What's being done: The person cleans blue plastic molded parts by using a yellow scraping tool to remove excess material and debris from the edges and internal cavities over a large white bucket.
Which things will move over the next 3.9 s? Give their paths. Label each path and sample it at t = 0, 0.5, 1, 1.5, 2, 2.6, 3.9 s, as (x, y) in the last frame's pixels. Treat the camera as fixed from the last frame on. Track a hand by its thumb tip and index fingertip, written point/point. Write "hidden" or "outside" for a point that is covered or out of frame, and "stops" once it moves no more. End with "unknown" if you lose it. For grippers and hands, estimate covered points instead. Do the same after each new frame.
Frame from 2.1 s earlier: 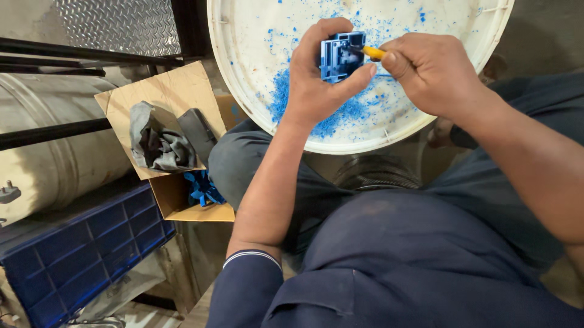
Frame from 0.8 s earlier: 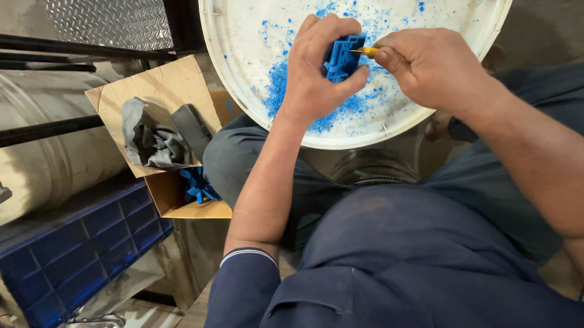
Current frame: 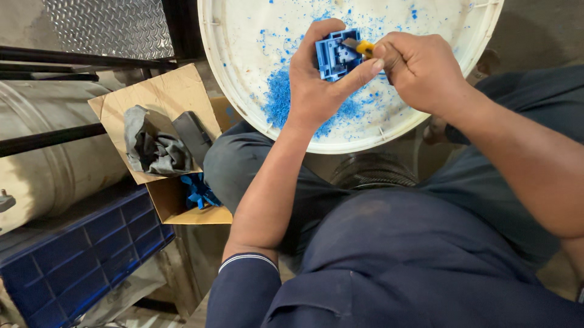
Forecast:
yellow scraping knife: (364, 47) (361, 56) (364, 50) (366, 57) (363, 57) (361, 63) (358, 60)
right hand: (377, 52)/(378, 58) (381, 64)/(375, 62) (375, 61)/(376, 65) (381, 67)/(373, 53) (376, 69)/(371, 48) (373, 68)/(371, 64) (373, 72)/(369, 54)

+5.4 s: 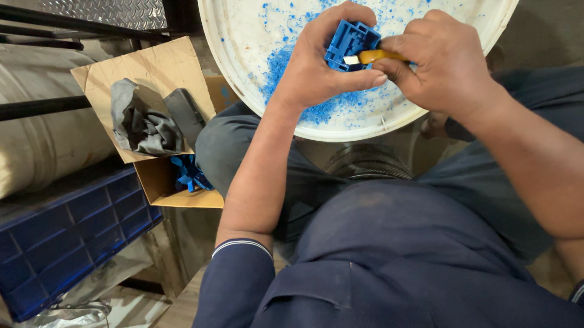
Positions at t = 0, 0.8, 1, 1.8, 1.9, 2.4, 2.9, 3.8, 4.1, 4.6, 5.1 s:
yellow scraping knife: (370, 56) (378, 53) (373, 57) (367, 36) (364, 16) outside (459, 6) outside outside outside outside
blue plastic molded part: (351, 46) (351, 40) (352, 47) (332, 46) (310, 40) (353, 82) (355, 45) outside outside outside (391, 8)
left hand: (382, 79)/(371, 26) (385, 77)/(367, 18) (383, 81)/(367, 24) (355, 84)/(328, 20) (344, 77)/(316, 10) (359, 99)/(353, 58) (425, 38)/(422, 19) outside outside outside outside
right hand: (380, 68)/(388, 51) (387, 59)/(391, 52) (384, 62)/(392, 59) (373, 46)/(377, 40) (359, 44)/(363, 27) outside (433, 28)/outside outside outside outside (411, 17)/outside

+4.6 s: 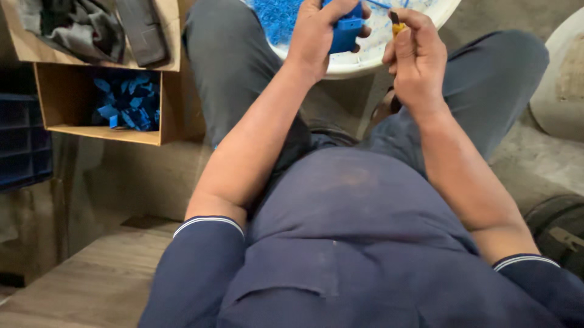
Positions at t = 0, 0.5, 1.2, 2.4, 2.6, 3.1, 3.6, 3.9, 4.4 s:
yellow scraping knife: (398, 28) (385, 50) (376, 61) (382, 61) (383, 60) (371, 70) (364, 63) (382, 50) (381, 4)
blue plastic molded part: (345, 27) (346, 46) (345, 54) (350, 44) (348, 35) (360, 38) hidden hidden hidden
left hand: outside/(353, 0) (359, 31)/(357, 27) (357, 46)/(354, 43) (361, 34)/(355, 26) (360, 27)/(350, 16) (367, 26)/(368, 8) unknown
right hand: (398, 31)/(392, 17) (363, 59)/(379, 46) (353, 65)/(380, 68) (355, 67)/(380, 72) (353, 74)/(383, 71) (354, 68)/(368, 77) (348, 66)/(354, 73) (370, 58)/(370, 49) (390, 11)/outside

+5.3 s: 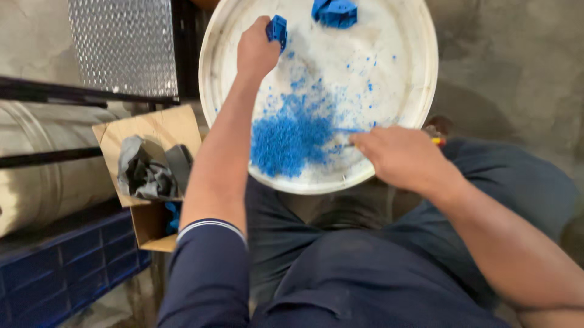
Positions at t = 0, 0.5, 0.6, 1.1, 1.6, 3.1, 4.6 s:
yellow scraping knife: (360, 143) (353, 105) (352, 106) (328, 113) (351, 113) (322, 126) (324, 127)
blue plastic molded part: (277, 32) (317, 118) (321, 119) (313, 125) (300, 117) (319, 129) (324, 125)
left hand: (275, 36)/(270, 16) (309, 116)/(315, 100) (311, 117)/(318, 101) (304, 121)/(306, 109) (289, 104)/(290, 116) (316, 96)/(319, 99) (321, 94)/(323, 103)
right hand: (372, 149)/(354, 138) (351, 111)/(348, 100) (340, 113)/(342, 102) (323, 118)/(328, 114) (335, 112)/(339, 117) (302, 156)/(325, 129) (302, 151)/(331, 132)

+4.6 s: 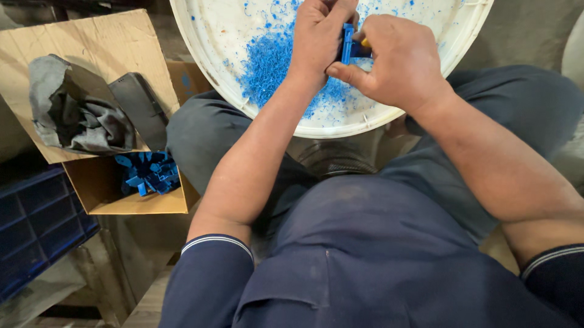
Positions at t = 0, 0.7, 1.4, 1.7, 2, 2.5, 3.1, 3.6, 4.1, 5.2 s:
yellow scraping knife: (364, 42) (364, 48) (364, 48) (388, 21) (385, 16) (378, 24) (373, 26) (369, 44) (381, 23) (383, 21)
blue plastic molded part: (351, 45) (349, 40) (347, 32) (349, 30) (353, 31) (354, 36) (353, 33) (347, 18) (359, 2) (348, 22)
left hand: outside/(353, 11) (348, 2)/(346, 20) outside/(341, 14) outside/(358, 6) outside/(350, 12) outside/(346, 21) outside/(355, 13) outside (350, 14)/(347, 11) outside/(345, 0)
right hand: (333, 77)/(368, 51) (334, 74)/(373, 57) (338, 61)/(371, 58) (357, 28)/(378, 21) (348, 48)/(379, 22) (337, 79)/(381, 28) (335, 74)/(377, 34) (343, 52)/(377, 54) (348, 43)/(383, 34) (344, 59)/(379, 27)

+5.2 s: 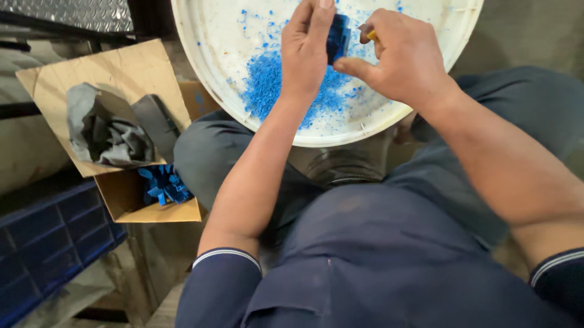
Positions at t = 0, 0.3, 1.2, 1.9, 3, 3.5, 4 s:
yellow scraping knife: (371, 35) (367, 39) (361, 44) (354, 60) (356, 56) (354, 66) (362, 47)
left hand: (326, 4)/(334, 20) (331, 6)/(337, 26) (332, 10)/(342, 29) (327, 13)/(335, 25) (329, 18)/(336, 24) (322, 17)/(331, 23) (297, 7)/(315, 6)
right hand: (338, 72)/(368, 41) (335, 92)/(366, 43) (333, 90)/(364, 46) (333, 79)/(359, 61) (331, 83)/(366, 63) (331, 80)/(367, 72) (333, 59)/(370, 59)

